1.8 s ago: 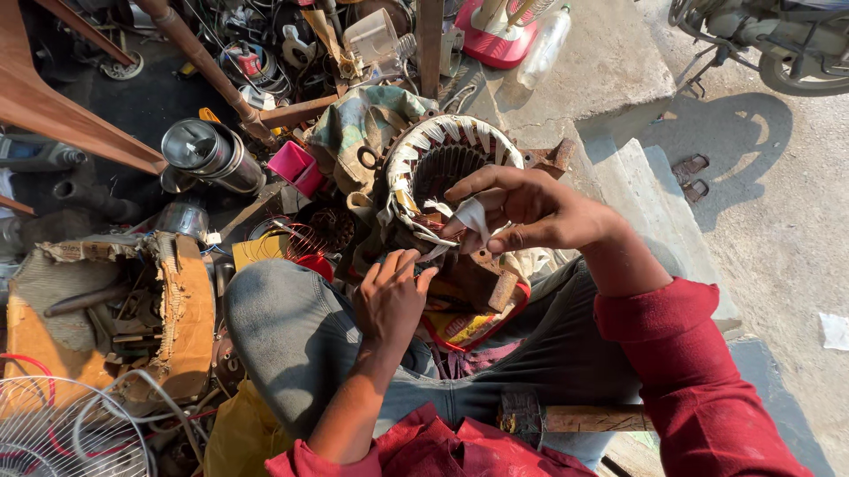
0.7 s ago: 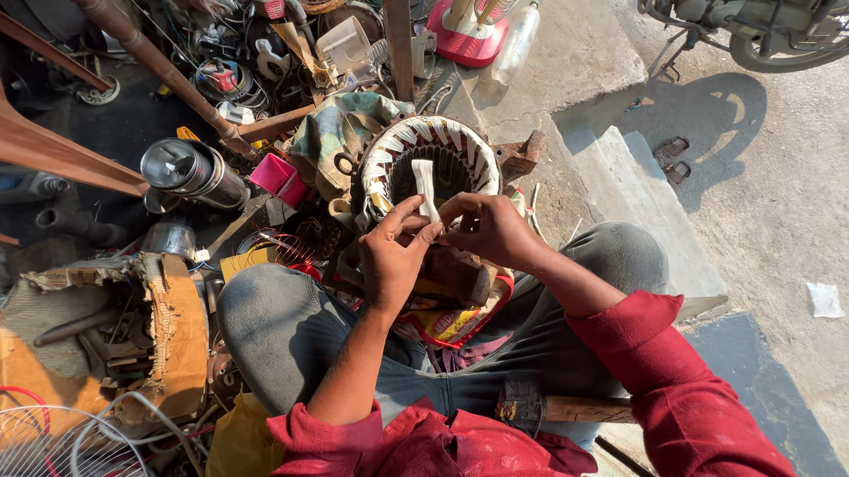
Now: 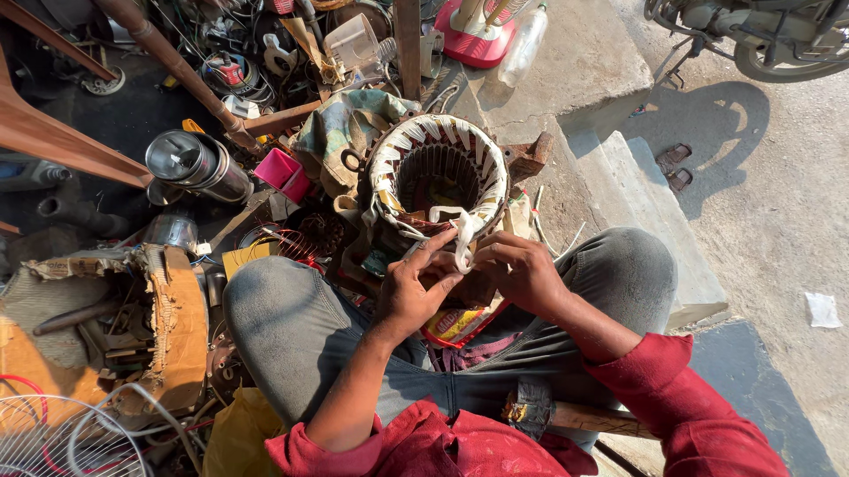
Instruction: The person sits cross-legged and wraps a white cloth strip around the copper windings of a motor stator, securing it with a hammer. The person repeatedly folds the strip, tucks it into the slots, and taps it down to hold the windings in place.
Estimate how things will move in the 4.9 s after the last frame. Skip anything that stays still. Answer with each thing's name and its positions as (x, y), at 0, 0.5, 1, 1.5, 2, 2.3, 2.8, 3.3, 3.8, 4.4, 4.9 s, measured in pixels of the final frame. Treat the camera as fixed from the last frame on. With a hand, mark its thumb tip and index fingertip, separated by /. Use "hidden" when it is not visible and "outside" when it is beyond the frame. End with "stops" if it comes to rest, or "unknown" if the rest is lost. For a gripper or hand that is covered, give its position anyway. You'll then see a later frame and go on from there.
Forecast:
white cloth strip: (463, 232) (475, 219) (474, 221) (474, 215) (478, 209) (475, 209) (470, 197) (475, 207) (473, 204) (451, 201) (430, 198)
left hand: (458, 273)/(453, 226) (468, 264)/(463, 225) (468, 255)/(458, 217) (466, 250)/(463, 219) (464, 255)/(458, 233) (471, 249)/(471, 243) (467, 249)/(444, 245) (469, 253)/(451, 261) (465, 252)/(444, 266) (461, 247)/(457, 240) (459, 243)/(460, 234)
right hand: (482, 263)/(479, 257) (496, 259)/(500, 254) (491, 268)/(497, 257) (489, 246)/(488, 236) (493, 243)/(492, 237) (501, 236)/(502, 228) (477, 224)/(481, 216) (491, 229)/(490, 226) (481, 209)/(496, 193) (438, 182)/(471, 181) (427, 199)/(453, 185)

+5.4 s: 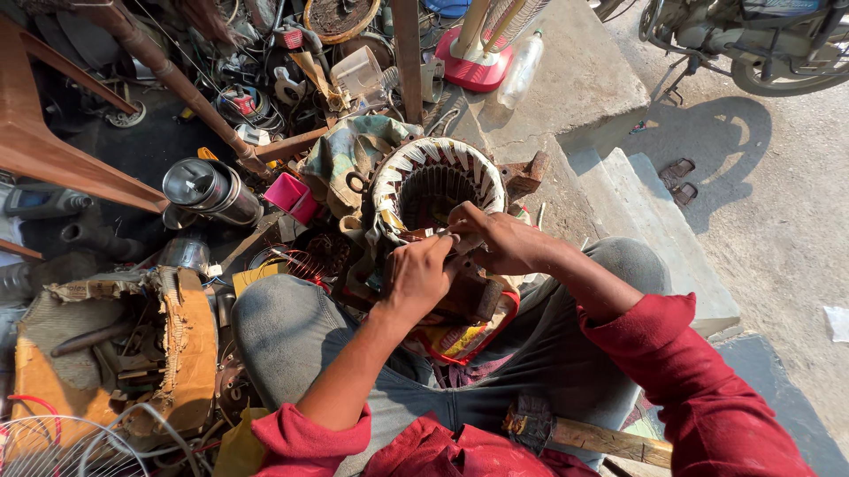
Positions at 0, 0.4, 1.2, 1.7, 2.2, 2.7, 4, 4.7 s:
white cloth strip: (444, 236) (414, 272) (431, 383) (423, 318) (452, 325) (456, 323) (443, 308) (453, 314)
wooden-handled mallet: (564, 432) (564, 432) (564, 432) (564, 432) (564, 432) (551, 342) (512, 256) (521, 280)
left hand: (444, 251)/(442, 243) (411, 297)/(391, 286) (405, 456)/(400, 449) (449, 316)/(455, 272) (449, 299)/(443, 294) (436, 286)/(426, 300) (422, 278)/(416, 297) (425, 282)/(421, 305)
right hand: (476, 260)/(456, 226) (462, 258)/(452, 226) (438, 338)/(428, 318) (433, 343)/(422, 329) (493, 372)/(493, 335) (584, 366)/(567, 334) (547, 285)/(552, 259) (543, 299)/(555, 286)

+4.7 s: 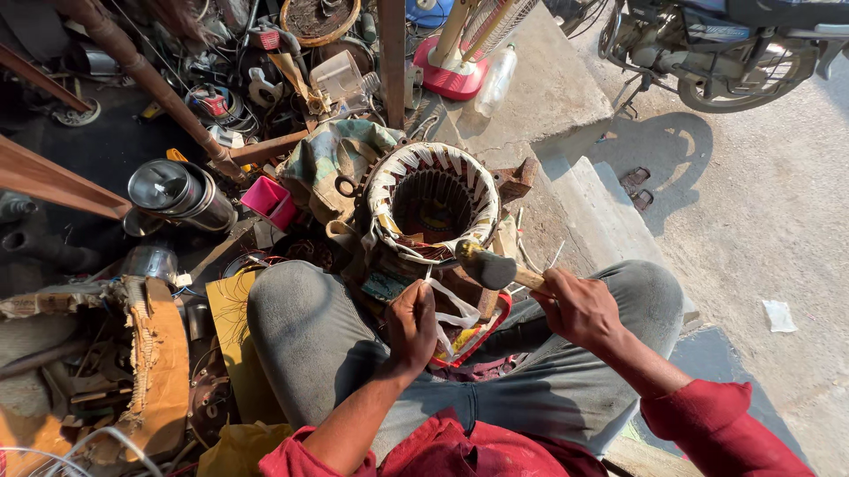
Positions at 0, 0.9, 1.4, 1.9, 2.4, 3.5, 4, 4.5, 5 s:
white cloth strip: (454, 309) (452, 313) (456, 309) (459, 318) (456, 309) (445, 313) (417, 289) (439, 300) (492, 308)
wooden-handled mallet: (517, 273) (575, 112) (501, 215) (538, 248) (601, 269) (551, 412) (545, 420) (546, 430) (546, 430)
left hand: (425, 278)/(421, 301) (432, 287)/(427, 307) (434, 286)/(427, 311) (439, 289)/(433, 309) (438, 291)/(429, 313) (424, 278)/(421, 305) (393, 265)/(388, 292) (401, 276)/(405, 302) (437, 309)/(429, 313)
right hand: (536, 291)/(549, 278) (586, 185)/(594, 136) (534, 253)/(515, 211) (563, 271)/(560, 246) (582, 285)/(587, 266) (590, 412)/(579, 384) (496, 418)/(497, 373) (478, 300)/(473, 291) (539, 215)/(535, 194)

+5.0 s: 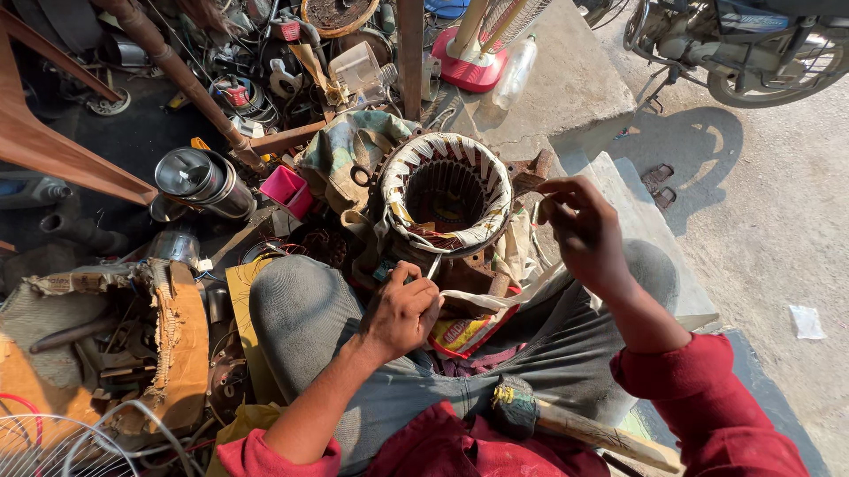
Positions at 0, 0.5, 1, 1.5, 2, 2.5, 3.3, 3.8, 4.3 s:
white cloth strip: (497, 299) (468, 277) (459, 283) (476, 279) (469, 273) (464, 288) (503, 296) (507, 300) (509, 307)
left hand: (443, 299)/(435, 303) (439, 296)/(434, 303) (426, 287)/(432, 303) (440, 308)/(432, 320) (427, 300)/(424, 319) (433, 324)/(428, 333) (462, 320)/(449, 329) (462, 353)/(446, 354) (460, 378)/(453, 389)
right hand: (548, 208)/(544, 187) (458, 208)/(443, 208) (471, 254)/(445, 242) (481, 196)/(472, 190) (473, 208)/(464, 207) (456, 226)/(446, 222) (443, 220)/(445, 225) (443, 238)/(435, 241) (453, 230)/(445, 230)

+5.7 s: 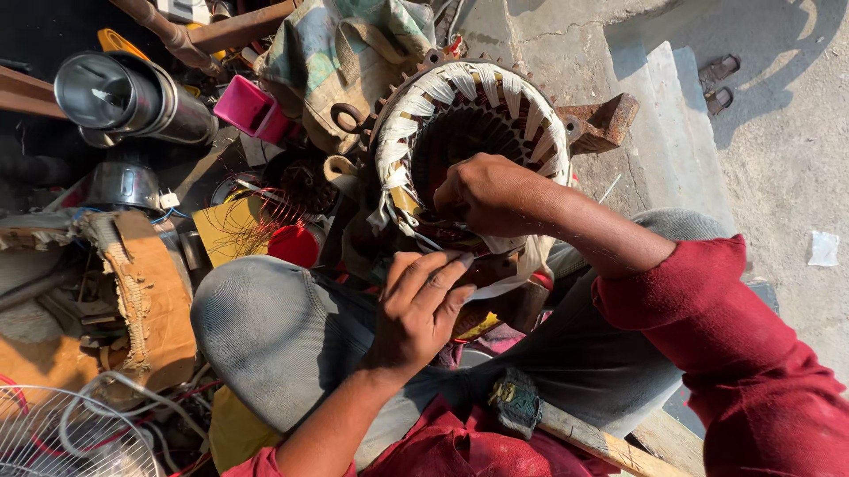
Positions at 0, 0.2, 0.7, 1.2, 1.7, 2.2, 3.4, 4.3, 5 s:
white cloth strip: (511, 281) (502, 290) (493, 278) (466, 263) (465, 234) (461, 225) (448, 231) (475, 225) (482, 237)
left hand: (459, 285)/(460, 262) (445, 274)/(447, 272) (413, 292)/(397, 281) (436, 332)/(428, 323) (470, 265)/(453, 211) (459, 244)/(432, 189) (442, 226)/(420, 212) (473, 214)/(444, 159) (476, 262)/(463, 220)
right hand: (475, 217)/(442, 215) (466, 216)/(449, 208) (467, 230)/(458, 213) (497, 275)/(463, 180) (489, 247)/(490, 185) (465, 257)/(469, 220) (465, 252)/(467, 234) (473, 248)/(478, 241) (500, 242)/(490, 235)

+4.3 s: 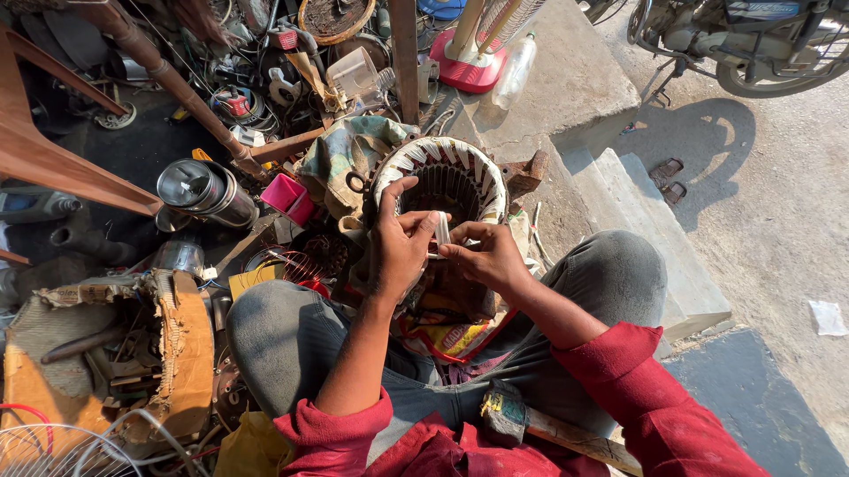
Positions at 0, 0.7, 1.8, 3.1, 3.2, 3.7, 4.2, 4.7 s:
white cloth strip: (440, 229) (447, 239) (449, 249) (452, 244) (453, 245) (448, 248) (448, 252) (458, 252)
left hand: (435, 215)/(413, 184) (446, 262)/(429, 223) (448, 276)/(427, 280) (449, 271)/(429, 242) (447, 270)/(426, 242) (436, 268)/(436, 242) (438, 273)/(422, 274) (448, 274)/(429, 264)
right hand: (442, 249)/(447, 247) (460, 240)/(454, 240) (460, 247)/(460, 241) (462, 262)/(473, 231) (464, 266)/(472, 225) (464, 268)/(470, 226) (453, 283)/(462, 239) (461, 270)/(479, 255)

